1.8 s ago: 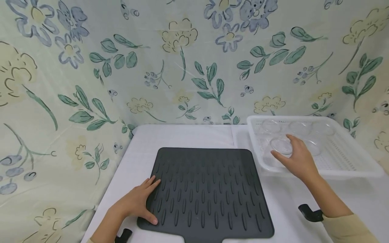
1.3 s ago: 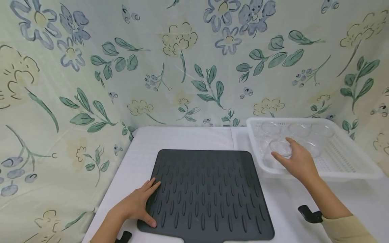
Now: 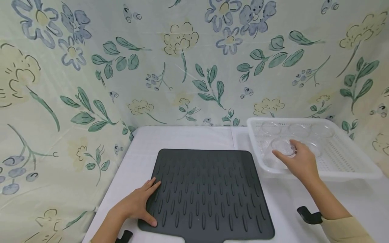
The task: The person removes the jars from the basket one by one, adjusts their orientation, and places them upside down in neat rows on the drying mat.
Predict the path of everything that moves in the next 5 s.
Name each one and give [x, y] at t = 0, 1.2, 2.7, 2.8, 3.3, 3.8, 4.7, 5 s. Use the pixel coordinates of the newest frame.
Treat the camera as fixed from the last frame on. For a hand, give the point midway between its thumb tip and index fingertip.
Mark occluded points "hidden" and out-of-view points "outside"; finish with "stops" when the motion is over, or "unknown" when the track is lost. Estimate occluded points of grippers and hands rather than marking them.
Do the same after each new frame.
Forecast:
clear plastic jar: [277, 154] [283, 147] [261, 149] [259, 150] [247, 161] [241, 167] [232, 176] [231, 177]
right hand: [287, 147] [293, 138] [270, 143] [268, 144] [254, 153] [248, 161] [237, 172] [236, 173]

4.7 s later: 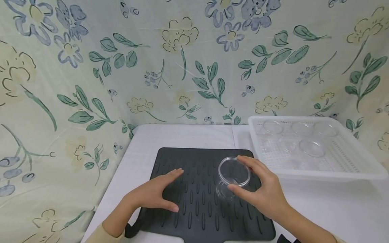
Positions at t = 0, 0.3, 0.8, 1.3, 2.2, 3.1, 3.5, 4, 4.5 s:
clear plastic jar: [232, 178] [231, 179] [230, 182] [228, 185] [220, 183] [221, 183] [220, 184] [223, 180] [228, 176]
left hand: [184, 189] [205, 177] [229, 172] [231, 178] [225, 174] [225, 172] [219, 171] [214, 171] [212, 173]
right hand: [237, 174] [237, 175] [235, 178] [233, 182] [229, 187] [220, 198] [225, 197] [238, 188] [249, 176]

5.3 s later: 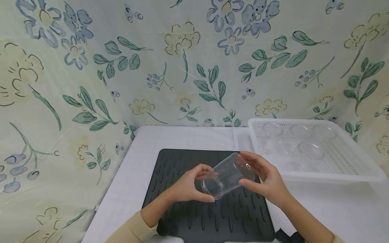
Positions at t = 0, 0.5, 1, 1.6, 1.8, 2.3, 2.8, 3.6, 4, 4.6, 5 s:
clear plastic jar: [227, 176] [226, 180] [224, 180] [222, 179] [221, 178] [211, 172] [197, 166] [181, 158] [179, 154] [175, 150] [175, 151]
left hand: [217, 185] [220, 192] [220, 192] [199, 193] [186, 191] [167, 204] stops
right hand: [245, 166] [236, 170] [231, 171] [230, 169] [228, 168] [217, 163] [202, 157] [184, 149] [181, 145] [176, 141] [176, 142]

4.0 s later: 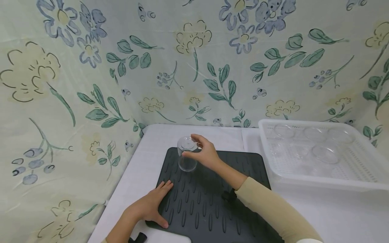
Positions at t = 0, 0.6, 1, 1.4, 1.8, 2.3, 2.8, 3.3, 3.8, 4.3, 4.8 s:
right hand: [190, 145] [185, 141] [184, 141] [187, 141] [202, 145] [222, 151] [245, 155] [264, 160] [292, 160] [324, 160] [342, 155]

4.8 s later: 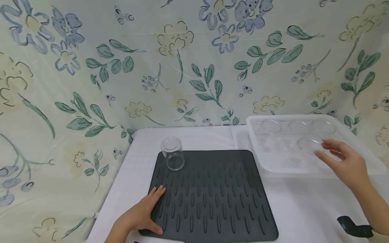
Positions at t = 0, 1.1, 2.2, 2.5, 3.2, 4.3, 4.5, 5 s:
clear plastic jar: [304, 153] [304, 152] [305, 153] [305, 152] [305, 147] [291, 143] [287, 143] [276, 147]
right hand: [325, 147] [318, 145] [318, 145] [319, 143] [317, 137] [303, 135] [299, 135] [285, 140]

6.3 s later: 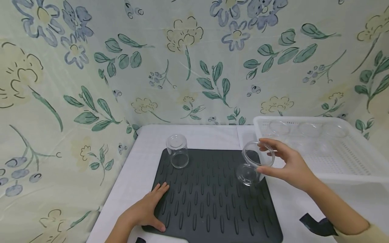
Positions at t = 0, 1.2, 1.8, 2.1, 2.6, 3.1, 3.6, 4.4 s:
clear plastic jar: [254, 163] [244, 173] [237, 180] [235, 182] [234, 182] [231, 179] [231, 177] [231, 173]
left hand: [171, 207] [208, 177] [235, 170] [238, 171] [239, 172] [236, 169] [237, 166] [229, 162]
right hand: [262, 155] [250, 165] [243, 172] [240, 173] [240, 173] [241, 178] [233, 189] [240, 185]

